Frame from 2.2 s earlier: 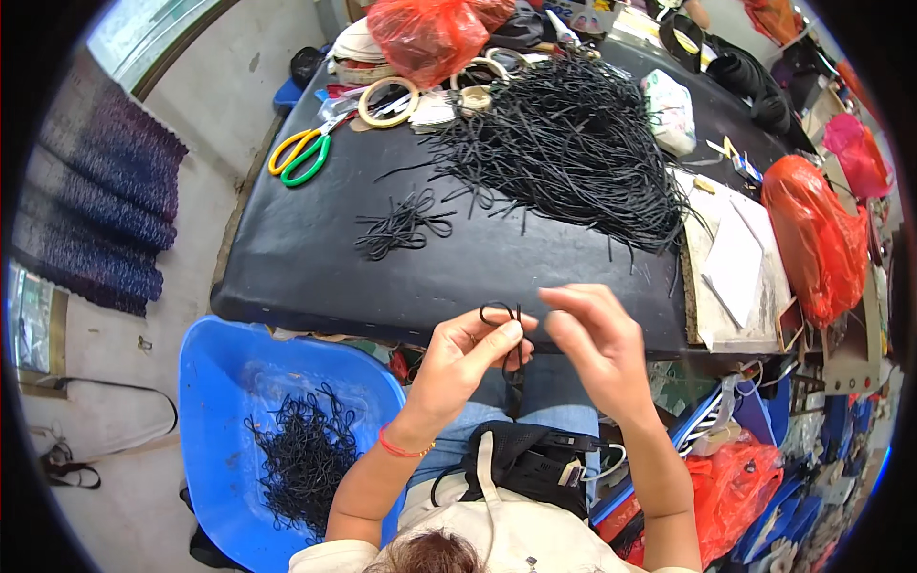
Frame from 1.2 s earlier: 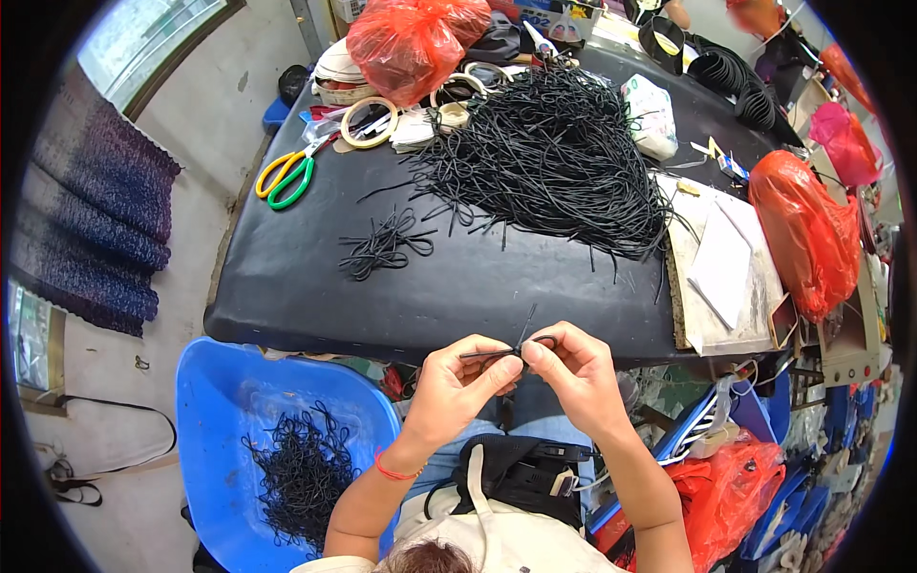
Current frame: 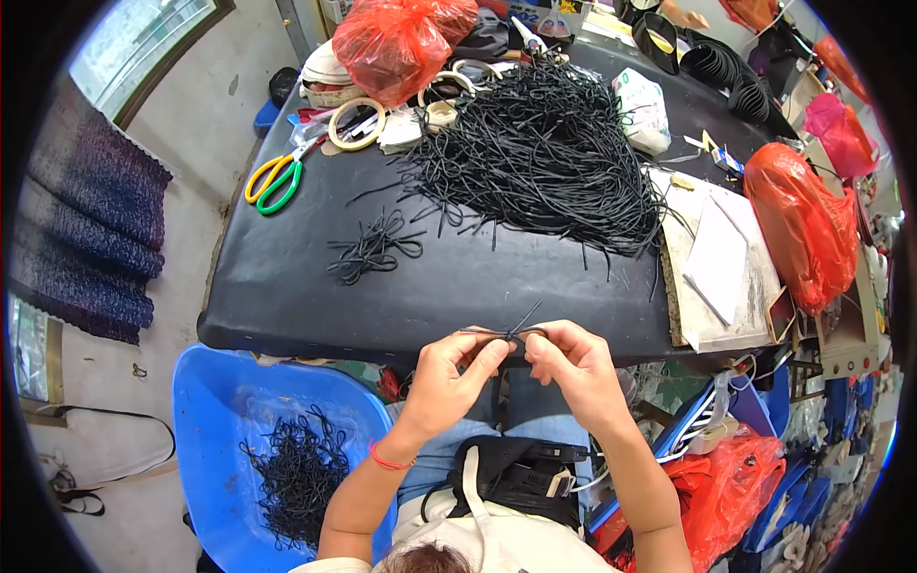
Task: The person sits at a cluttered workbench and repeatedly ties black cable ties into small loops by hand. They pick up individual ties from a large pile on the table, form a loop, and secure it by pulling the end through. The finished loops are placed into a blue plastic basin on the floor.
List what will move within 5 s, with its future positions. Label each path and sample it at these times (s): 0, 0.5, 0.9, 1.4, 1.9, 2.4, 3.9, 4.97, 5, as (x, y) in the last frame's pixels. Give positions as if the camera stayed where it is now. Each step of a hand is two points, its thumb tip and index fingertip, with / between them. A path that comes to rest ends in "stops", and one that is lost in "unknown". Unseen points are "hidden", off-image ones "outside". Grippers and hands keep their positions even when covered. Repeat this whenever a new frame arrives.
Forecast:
black cord bow: (510, 335) (512, 357) (505, 348) (501, 343) (407, 277) hidden hidden hidden hidden
black cord bow: hidden hidden hidden hidden hidden hidden (475, 321) (499, 328) (491, 327)
left hand: (504, 346)/(512, 343) (504, 361)/(510, 367) (466, 329)/(504, 336) (491, 349)/(497, 340) (419, 290)/(419, 286) (470, 309)/(469, 269) (470, 334)/(478, 333) (486, 346)/(488, 331) (487, 346)/(490, 333)
right hand: (533, 336)/(523, 336) (526, 363)/(514, 357) (541, 329)/(513, 346) (510, 352)/(504, 348) (521, 295)/(522, 289) (543, 287)/(536, 277) (521, 345)/(516, 330) (487, 343)/(506, 344) (491, 339)/(510, 339)

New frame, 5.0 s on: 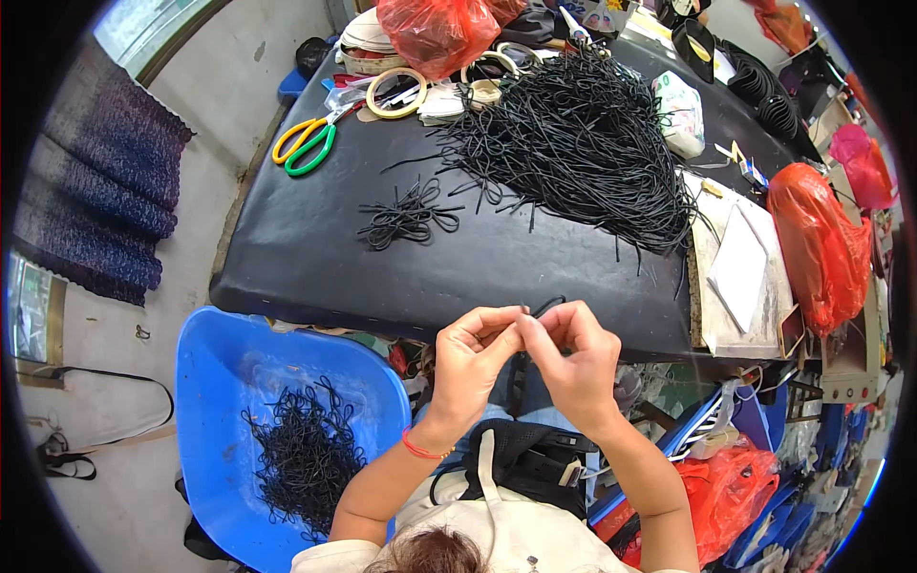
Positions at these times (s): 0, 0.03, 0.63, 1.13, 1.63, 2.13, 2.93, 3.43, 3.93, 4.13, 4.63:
black cord bow: (536, 311) (528, 309) (531, 335) (550, 328) (545, 340) (543, 322) (539, 326) (533, 324) (538, 339) (529, 321) (542, 322)
left hand: (522, 328)/(525, 313) (522, 328)/(526, 315) (540, 348)/(537, 329) (540, 348)/(540, 338) (548, 350)/(544, 349) (538, 331)/(541, 328) (527, 323)/(528, 325) (541, 331)/(556, 334) (540, 346)/(558, 350) (529, 329)/(546, 323) (533, 331)/(537, 318)
right hand: (524, 325)/(541, 328) (528, 321)/(545, 322) (544, 304)/(542, 309) (548, 319)/(546, 338) (552, 309)/(563, 339) (560, 324)/(551, 324) (553, 342)/(538, 325) (556, 315)/(545, 299) (556, 301)/(544, 329) (573, 291)/(547, 301) (554, 330)/(548, 325)

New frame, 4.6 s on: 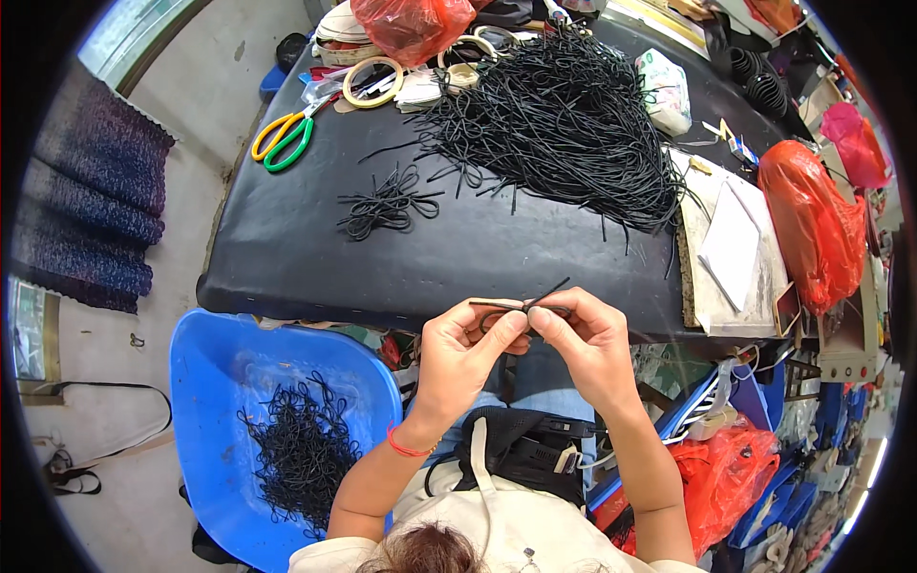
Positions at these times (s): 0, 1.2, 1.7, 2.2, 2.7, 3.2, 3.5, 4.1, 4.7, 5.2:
small pile of black cord bows: (387, 203) (377, 237) hidden hidden hidden hidden hidden hidden hidden hidden
large pile of straight black cords: (560, 138) (560, 138) (560, 138) (560, 138) (560, 138) (560, 138) (560, 138) (559, 147) (560, 169) (560, 187)
few black cord bows: hidden hidden hidden (458, 177) (458, 177) (465, 187) (430, 206) hidden hidden hidden
left hand: (517, 316)/(521, 303) (393, 249)/(380, 235) (374, 266)/(366, 242) (416, 122)/(417, 107) (392, 116)/(390, 102) (442, 188)/(462, 168) (407, 215)/(410, 194) (333, 261)/(339, 232) (371, 179)/(367, 170) (539, 276)/(542, 213)
right hand: (538, 315)/(532, 310) (527, 312)/(516, 302) (527, 272)/(522, 262) (545, 279)/(542, 270) (548, 277)/(544, 271) (551, 274)/(547, 268) (546, 275)/(545, 266) (547, 162)/(585, 118) (543, 161)/(568, 142) (544, 165)/(569, 169)

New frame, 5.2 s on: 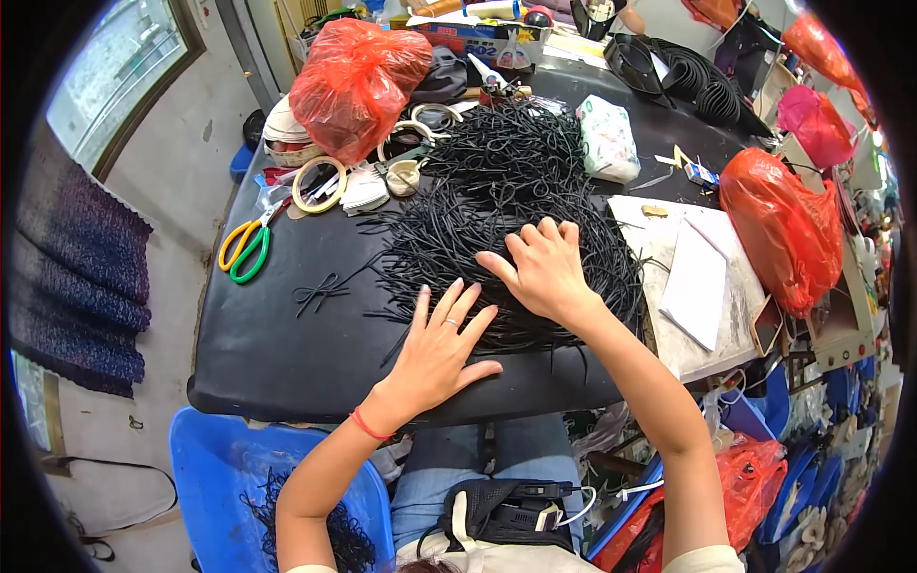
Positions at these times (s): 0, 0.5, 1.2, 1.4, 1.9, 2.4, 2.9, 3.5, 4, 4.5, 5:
large tangled bunch of black cord bows: (509, 143) (519, 142) (517, 147) (530, 129) (553, 17) outside (311, 19) (258, 498) (281, 491) (281, 491) hidden
left hand: (496, 365)/(491, 306) (524, 200)/(515, 110) (512, 184)/(508, 105) (525, 166)/(522, 91) (545, 60)/outside (517, 5)/outside unknown
right hand: (490, 253)/(517, 250) (536, 178)/(544, 106) (510, 145)/(527, 114) (521, 127)/(525, 104) (544, 28)/outside outside (223, 12)/outside (240, 504)/(233, 446) (368, 493)/(364, 486) (356, 502)/(354, 502) (330, 518)/(326, 507)

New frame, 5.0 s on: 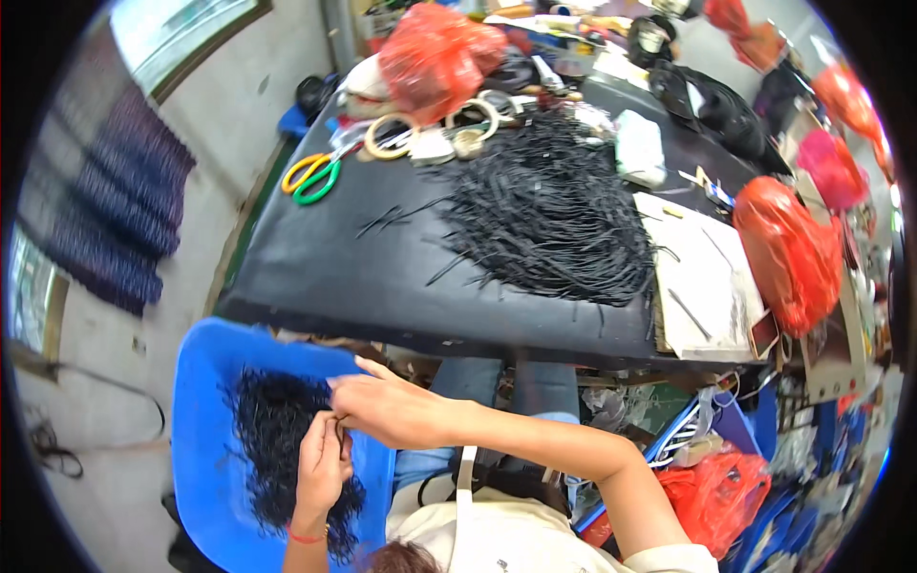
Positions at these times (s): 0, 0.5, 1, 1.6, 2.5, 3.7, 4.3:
small tangled bunch of black cord bows: (552, 140) (552, 140) (566, 147) (578, 103) (553, 17) hidden hidden
left hand: (334, 419)/(351, 428) (552, 252)/(554, 239) (544, 172)/(554, 115) (569, 119)/(580, 83) (532, 48)/outside (357, 427)/(353, 429) (469, 327)/(483, 340)
right hand: (353, 422)/(352, 410) (594, 255)/(599, 242) (566, 181)/(588, 135) (580, 120)/(584, 81) (565, 43)/outside (389, 418)/(372, 394) (508, 324)/(505, 316)

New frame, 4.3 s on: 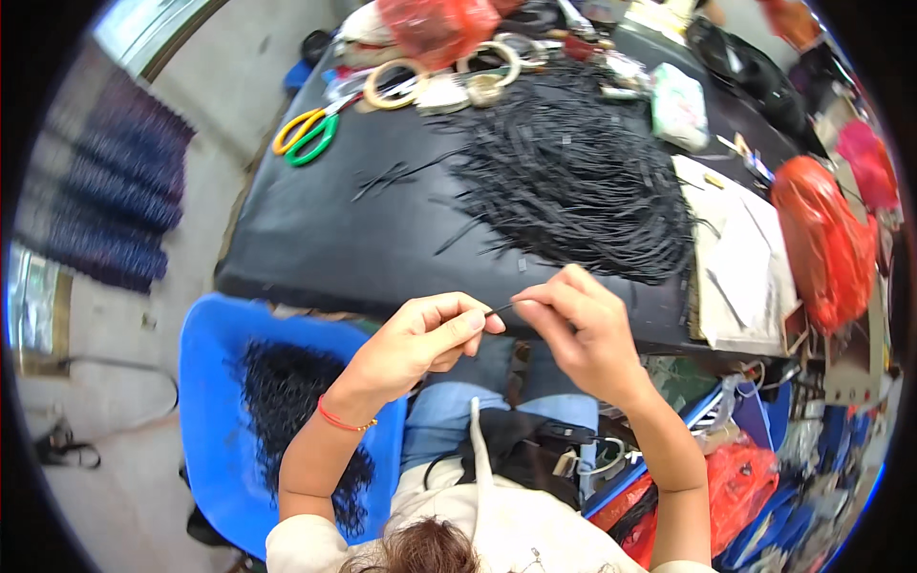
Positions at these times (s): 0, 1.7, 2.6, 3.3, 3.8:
black cord bow: (500, 308) (513, 292) (523, 308) (526, 330) (530, 333)
left hand: (480, 314)/(496, 327) (507, 306)/(518, 306) (513, 313)/(518, 296) (525, 346)/(520, 302) (529, 345)/(534, 324)
right hand: (527, 310)/(524, 300) (552, 316)/(546, 297) (535, 326)/(530, 321) (538, 300)/(536, 303) (537, 301)/(532, 311)

